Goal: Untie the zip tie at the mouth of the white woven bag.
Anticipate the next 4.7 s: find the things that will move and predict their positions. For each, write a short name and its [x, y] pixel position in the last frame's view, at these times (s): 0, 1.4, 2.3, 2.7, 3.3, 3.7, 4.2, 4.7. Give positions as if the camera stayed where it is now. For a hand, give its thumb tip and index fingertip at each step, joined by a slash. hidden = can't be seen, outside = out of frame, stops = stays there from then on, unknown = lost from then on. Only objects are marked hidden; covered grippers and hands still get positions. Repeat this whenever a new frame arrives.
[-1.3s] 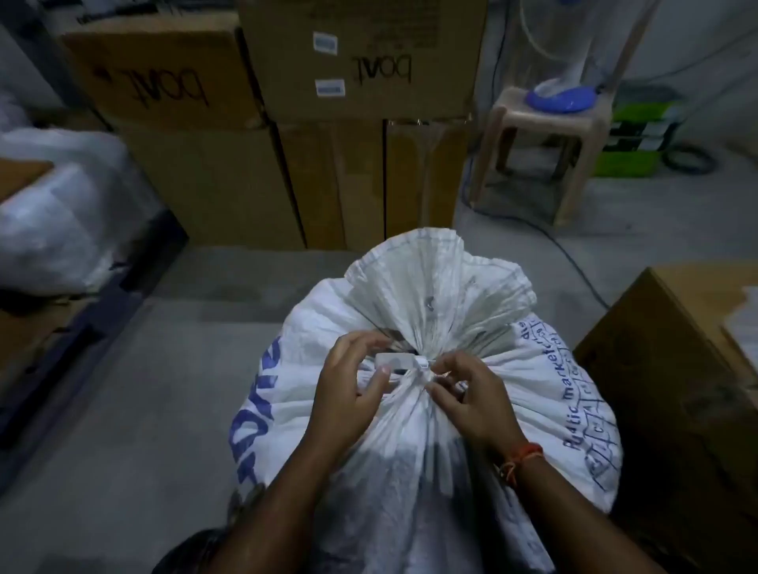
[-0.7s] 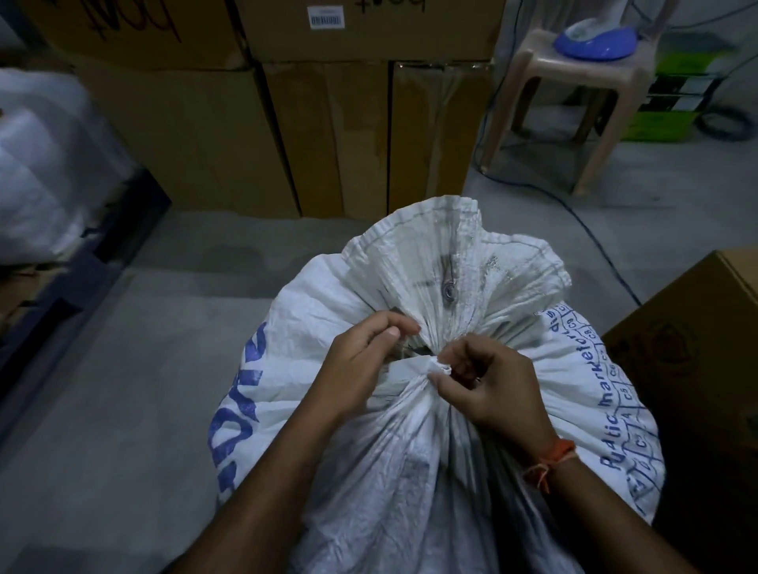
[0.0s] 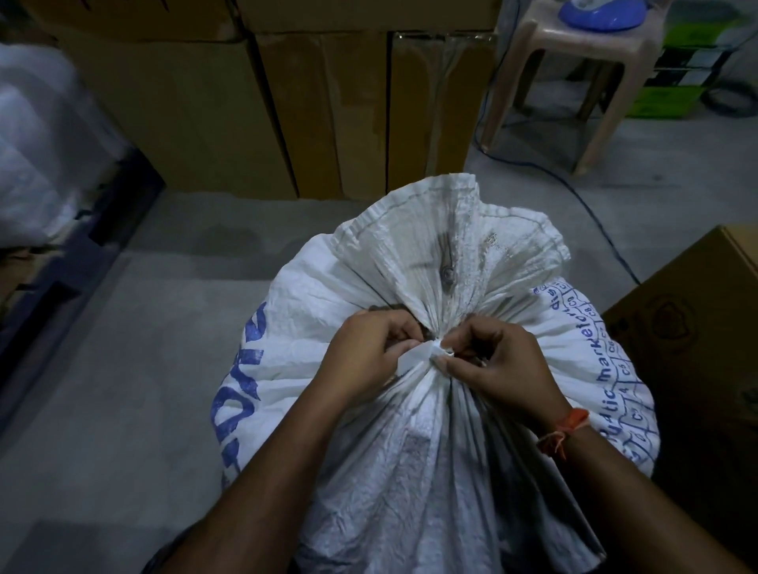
left hand: [415, 342]/[420, 342] [421, 349]/[426, 352] [423, 345]/[428, 350] [421, 347]/[426, 350] [428, 349]/[433, 349] [422, 350]/[421, 348] [424, 349]/[428, 353] [427, 345]/[434, 348]

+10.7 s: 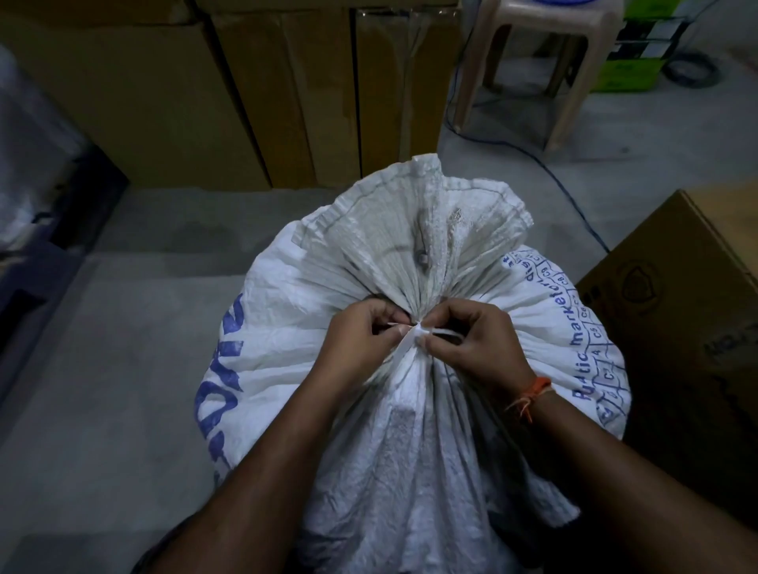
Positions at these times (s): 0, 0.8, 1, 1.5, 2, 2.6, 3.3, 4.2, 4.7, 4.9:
right hand: [419, 337]/[426, 330] [420, 336]/[427, 329] [422, 335]/[428, 329] [422, 337]/[427, 330] [421, 337]/[428, 331] [422, 335]/[429, 330] [421, 334]/[436, 334] [435, 335]/[446, 340] [435, 336]/[447, 345] [436, 340]/[445, 348]

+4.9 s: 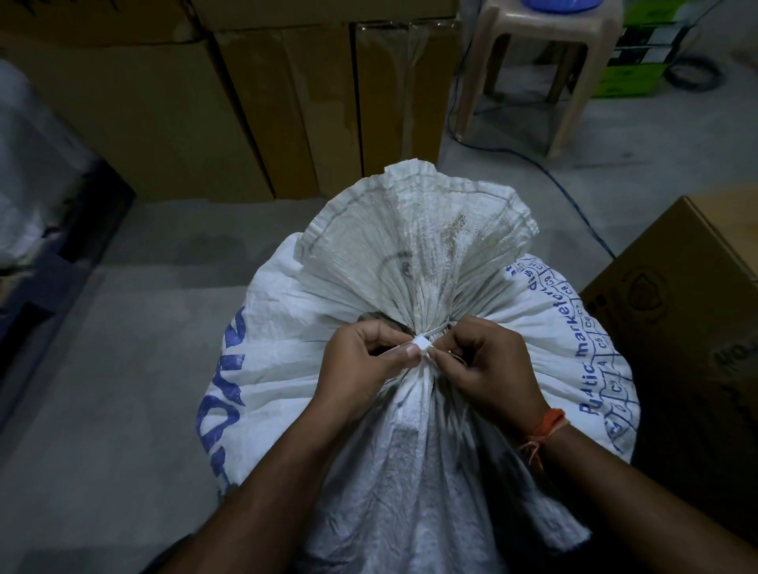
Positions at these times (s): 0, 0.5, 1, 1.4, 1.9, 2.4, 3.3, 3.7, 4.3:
left hand: [417, 352]/[413, 347] [414, 349]/[407, 347] [412, 348]/[406, 345] [399, 346]/[407, 338] [399, 348]/[405, 341] [405, 354]/[404, 344] stops

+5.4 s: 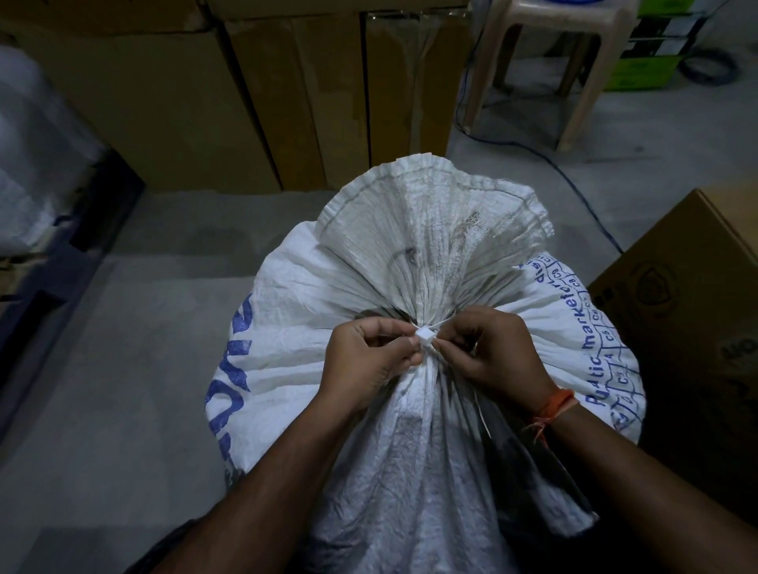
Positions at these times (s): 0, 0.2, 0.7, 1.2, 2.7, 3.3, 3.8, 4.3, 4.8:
right hand: [437, 344]/[445, 348] [435, 342]/[444, 347] [441, 343]/[455, 349] [443, 346]/[456, 349] [451, 348]/[460, 358] [457, 349]/[462, 353] [457, 348]/[468, 355] [465, 349]/[467, 351] [451, 342]/[456, 339]

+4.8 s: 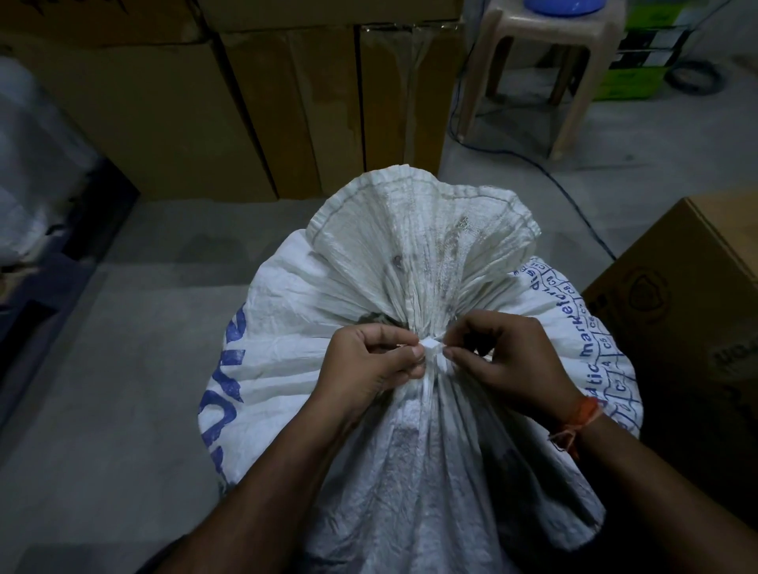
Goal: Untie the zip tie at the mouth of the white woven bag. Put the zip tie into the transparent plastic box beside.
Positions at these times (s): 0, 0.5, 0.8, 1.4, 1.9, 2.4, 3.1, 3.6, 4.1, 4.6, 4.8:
white zip tie with tag: [431, 344] [427, 355] [428, 359] [507, 372] [639, 405] outside outside outside outside stops
left hand: [421, 352]/[416, 345] [397, 330]/[405, 333] [409, 360]/[412, 353] [433, 420]/[451, 398] [524, 375]/[560, 375] [632, 395]/[670, 400] outside outside outside outside outside
right hand: [446, 351]/[451, 348] [441, 362]/[434, 345] [437, 359]/[435, 356] [538, 420]/[543, 419] [746, 558]/outside outside outside outside outside outside outside

